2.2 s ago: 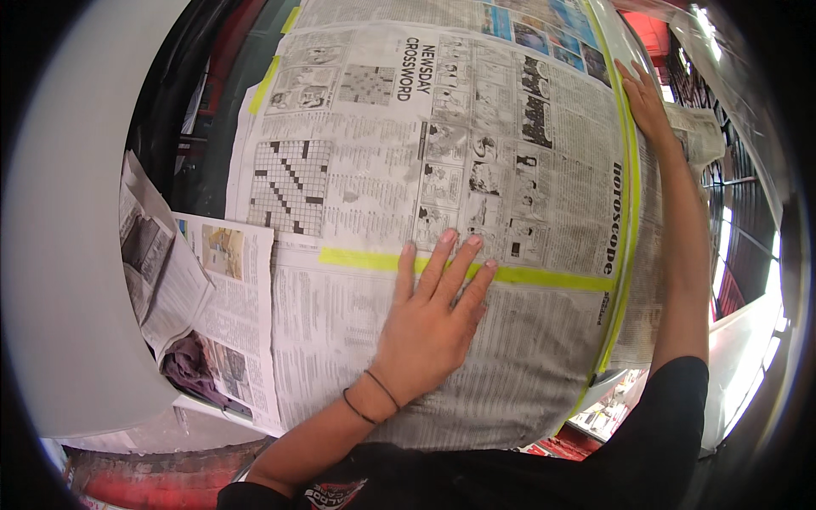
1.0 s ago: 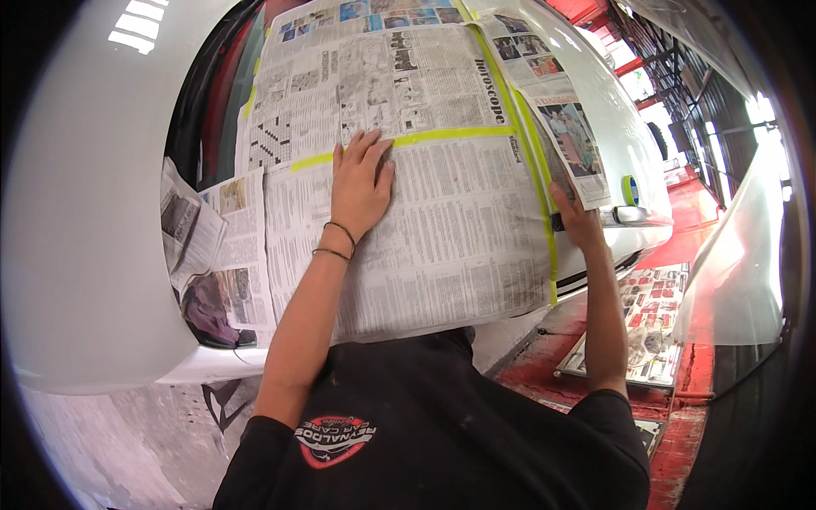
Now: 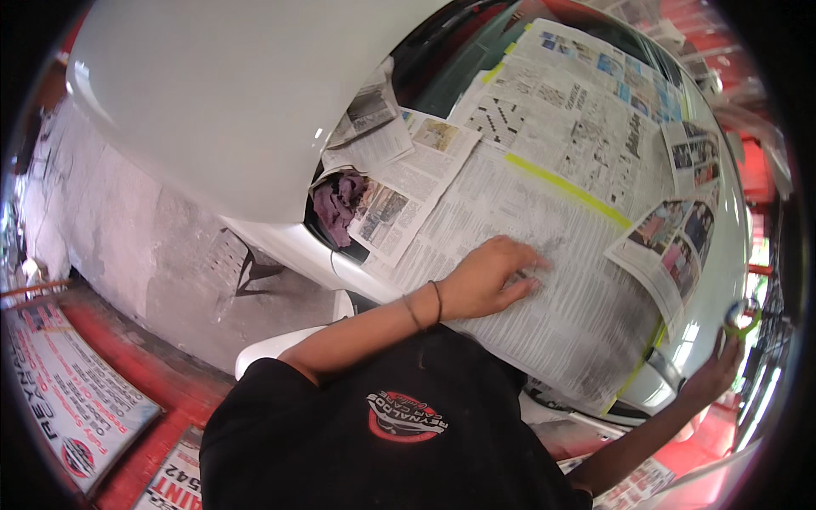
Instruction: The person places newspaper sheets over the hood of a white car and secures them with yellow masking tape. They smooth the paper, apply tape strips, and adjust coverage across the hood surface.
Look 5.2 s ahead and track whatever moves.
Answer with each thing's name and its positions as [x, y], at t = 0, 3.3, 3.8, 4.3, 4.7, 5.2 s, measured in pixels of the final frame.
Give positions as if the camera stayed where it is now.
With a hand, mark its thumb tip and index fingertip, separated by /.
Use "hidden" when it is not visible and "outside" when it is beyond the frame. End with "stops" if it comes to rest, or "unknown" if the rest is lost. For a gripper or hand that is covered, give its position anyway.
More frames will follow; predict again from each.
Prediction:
yellow masking tape roll: [742, 317] [464, 234] [458, 233] [474, 243] [544, 215] [489, 223]
right hand: [732, 342]/[732, 327] [470, 256]/[498, 227] [467, 257]/[493, 226] [493, 267]/[509, 244] [551, 262]/[575, 244] [505, 258]/[526, 235]

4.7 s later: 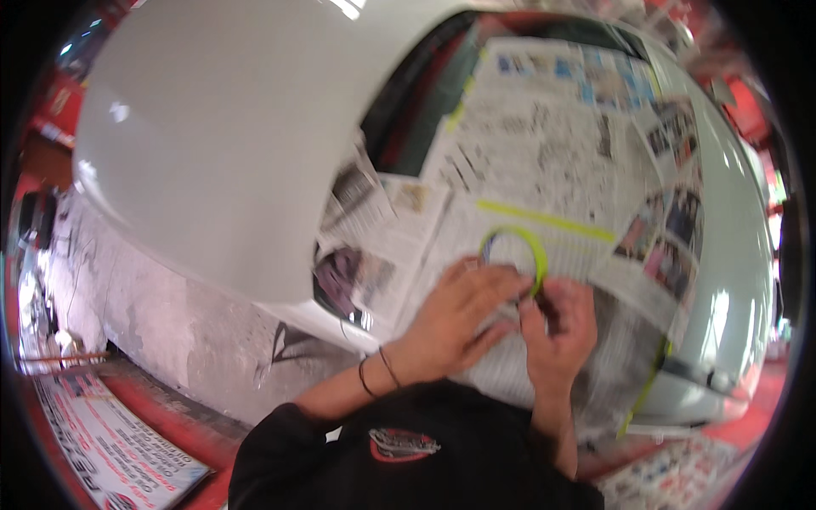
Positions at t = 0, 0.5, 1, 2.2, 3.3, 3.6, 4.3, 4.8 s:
yellow masking tape roll: [513, 261] [465, 279] [438, 313] [433, 289] [432, 302] [324, 240] [436, 292] [490, 280]
newspaper sheet with color group photos: [663, 210] [663, 210] [663, 210] [663, 210] [663, 210] [663, 210] [722, 265] [704, 248]
short piece of yellow tape: hidden hidden hidden [466, 302] hidden hidden hidden [738, 227]
left hand: [504, 327]/[527, 282] [464, 322]/[478, 287] [445, 346]/[456, 317] [451, 322]/[456, 295] [441, 319]/[445, 315] [315, 245]/[328, 243] [441, 308]/[447, 299] [495, 304]/[500, 290]
right hand: [524, 307]/[547, 284] [475, 314]/[494, 288] [460, 333]/[466, 315] [501, 313]/[506, 310] [465, 325]/[472, 322] [529, 321]/[534, 317] [727, 291]/[731, 287] [742, 236]/[741, 229]

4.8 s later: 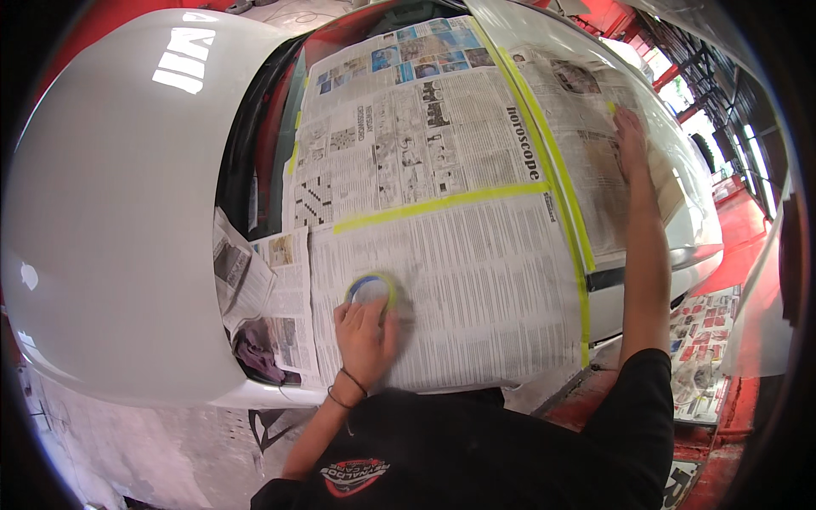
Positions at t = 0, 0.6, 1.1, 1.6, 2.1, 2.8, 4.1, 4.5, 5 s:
yellow masking tape roll: [372, 295] [364, 279] [364, 277] [359, 279] [364, 276] [401, 282] [323, 353] [318, 361] [314, 245]
newspaper sheet with color group photos: [587, 147] [579, 164] [573, 164] [581, 169] [582, 161] [476, 159] stops
short piece of yellow tape: [612, 108] [638, 119] [634, 126] [638, 129] [656, 134] stops
left hand: [389, 312]/[386, 299] [381, 301]/[375, 281] [380, 299]/[374, 281] [374, 302]/[368, 283] [381, 300]/[375, 280] [413, 326]/[406, 284] [349, 380]/[339, 349] [335, 380]/[334, 361] [339, 240]/[317, 231]
right hand: [621, 114]/[617, 108] [640, 125]/[647, 131] [631, 129]/[640, 141] [637, 134]/[651, 141] [643, 151]/[650, 143] [427, 305]/[431, 282] [346, 365]/[349, 348] [349, 365]/[350, 352] [397, 388]/[386, 375]

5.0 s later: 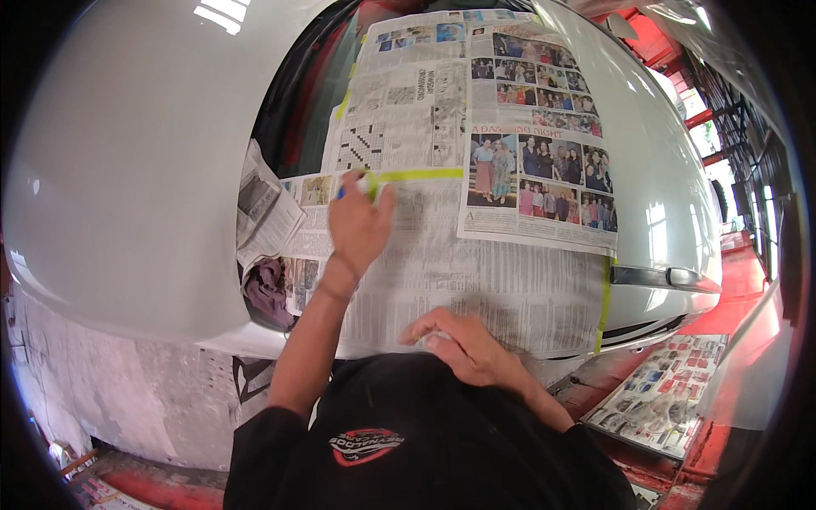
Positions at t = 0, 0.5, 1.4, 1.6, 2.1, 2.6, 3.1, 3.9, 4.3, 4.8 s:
yellow masking tape roll: [356, 189] [424, 140] [637, 96] [677, 140] [594, 167] [574, 163] [571, 163] [573, 164] [629, 133] [646, 127]
newspaper sheet with color group photos: [535, 138] [549, 142] [638, 139] [655, 170] [637, 186] [618, 173] [617, 168] [619, 163] [607, 184] [608, 184]
short piece of yellow tape: [687, 160] [687, 160] [687, 160] [687, 160] [687, 160] [687, 160] [670, 153] [678, 148] [663, 158] [655, 132]
left hand: [383, 188]/[360, 176] [474, 155]/[449, 170] [672, 146]/[667, 146] [681, 179]/[682, 177] [597, 209]/[607, 192] [590, 209]/[600, 188] [588, 206]/[598, 184] [590, 207]/[600, 187] [636, 181]/[641, 163] [658, 166]/[660, 159]
right hand: [427, 342]/[417, 327] [437, 360]/[433, 345] [551, 111]/[564, 91] [604, 123]/[617, 110] [641, 172]/[650, 158] [643, 162]/[649, 158] [654, 151]/[656, 157] [664, 148]/[681, 148] [667, 176]/[684, 178] [668, 177]/[686, 179]

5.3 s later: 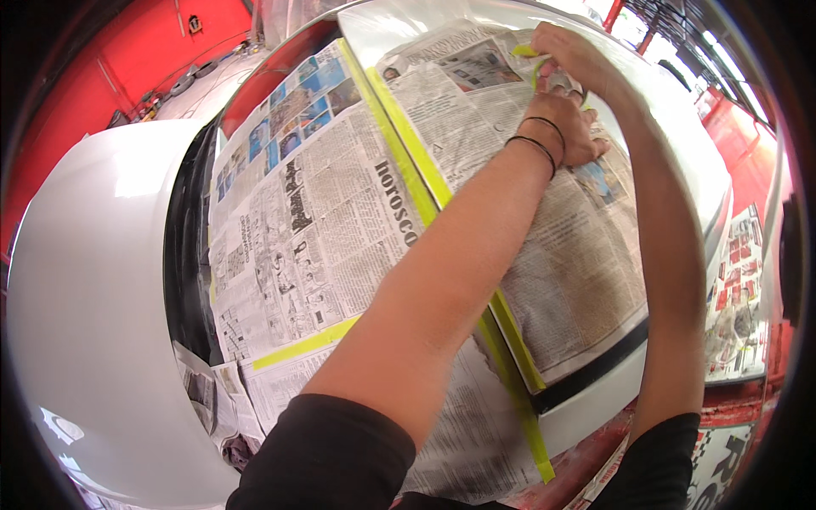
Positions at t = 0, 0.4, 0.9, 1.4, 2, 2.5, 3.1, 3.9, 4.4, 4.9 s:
yellow masking tape roll: [558, 79] [568, 88] [561, 83] [552, 87] [254, 230] [281, 449] [281, 452] [276, 459] [337, 506] [274, 473]
newspaper sheet with color group photos: [535, 185] [519, 167] [514, 167] [500, 160] [528, 197] stops
short piece of yellow tape: [523, 51] [542, 46] [537, 51] [533, 56] [544, 56] stops
left hand: [605, 146]/[592, 112] [592, 142]/[580, 127] [593, 128]/[590, 107] [587, 131]/[585, 106] [283, 245]/[289, 213] [309, 454]/[298, 436] [313, 457]/[303, 446] [303, 462]/[281, 444] outside/[331, 505] [300, 498]/[285, 484]
right hand: [540, 42]/[538, 50] [531, 35]/[538, 44] [533, 50]/[558, 54] [547, 53]/[562, 66] [541, 114]/[541, 82] [453, 144]/[448, 106] [520, 238]/[515, 177] [547, 399]/[559, 363] [357, 492]/[328, 475] [300, 498]/[276, 485]

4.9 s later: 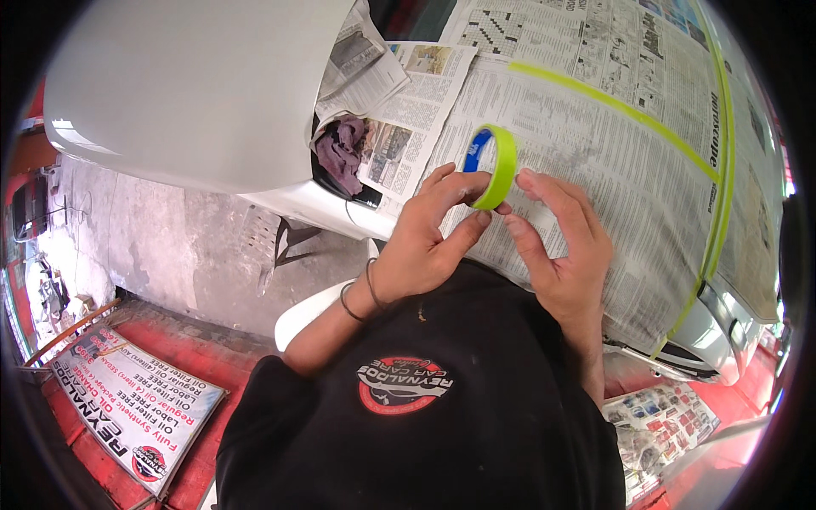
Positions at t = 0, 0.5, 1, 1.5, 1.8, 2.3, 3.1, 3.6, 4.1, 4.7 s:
yellow masking tape roll: [490, 167] [494, 171] [497, 191] [517, 191] [480, 229] [487, 192] [473, 106] [494, 137] [483, 133] [480, 131]
newspaper sheet with color group photos: [752, 198] [752, 198] [752, 198] [752, 198] [752, 198] [752, 198] [752, 198] [734, 194] [730, 191] [718, 180]
short piece of yellow tape: hidden hidden hidden hidden hidden [500, 205] [717, 219] [742, 311] [737, 309] hidden
left hand: [481, 220]/[494, 189] [477, 222]/[498, 201] [491, 242]/[513, 218] [519, 243]/[536, 215] [485, 273]/[502, 246] [479, 223]/[489, 211] [478, 124]/[478, 125] [504, 162]/[499, 144] [495, 160]/[490, 142] [497, 160]/[491, 143]
right hand: [520, 217]/[531, 178] [499, 219]/[529, 168] [519, 227]/[533, 206] [543, 222]/[550, 204] [512, 246]/[520, 240] [507, 226]/[521, 209] [715, 232]/[713, 229] [759, 305]/[749, 304] [744, 301]/[740, 308] [731, 308]/[732, 326]

